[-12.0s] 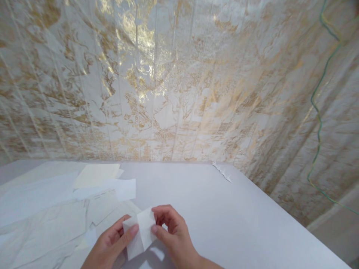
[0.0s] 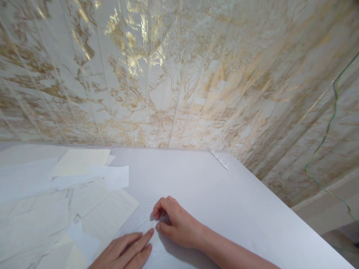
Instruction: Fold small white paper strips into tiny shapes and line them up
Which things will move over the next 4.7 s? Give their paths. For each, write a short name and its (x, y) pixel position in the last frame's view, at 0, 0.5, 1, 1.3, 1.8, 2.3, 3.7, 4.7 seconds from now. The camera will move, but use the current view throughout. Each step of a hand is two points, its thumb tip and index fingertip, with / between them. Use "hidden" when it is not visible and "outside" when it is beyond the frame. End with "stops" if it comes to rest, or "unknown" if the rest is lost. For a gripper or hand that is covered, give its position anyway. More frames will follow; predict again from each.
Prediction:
small white folded paper piece: (153, 228) (152, 234) (140, 245) (141, 244) (142, 242) (142, 243) (142, 240) (139, 244)
right hand: (161, 228)/(156, 220) (154, 257)/(152, 223) (151, 251)/(145, 245) (146, 251)/(142, 239) (149, 247)/(140, 245) (146, 246)/(144, 244) (147, 238)/(149, 238) (147, 260)/(144, 255)

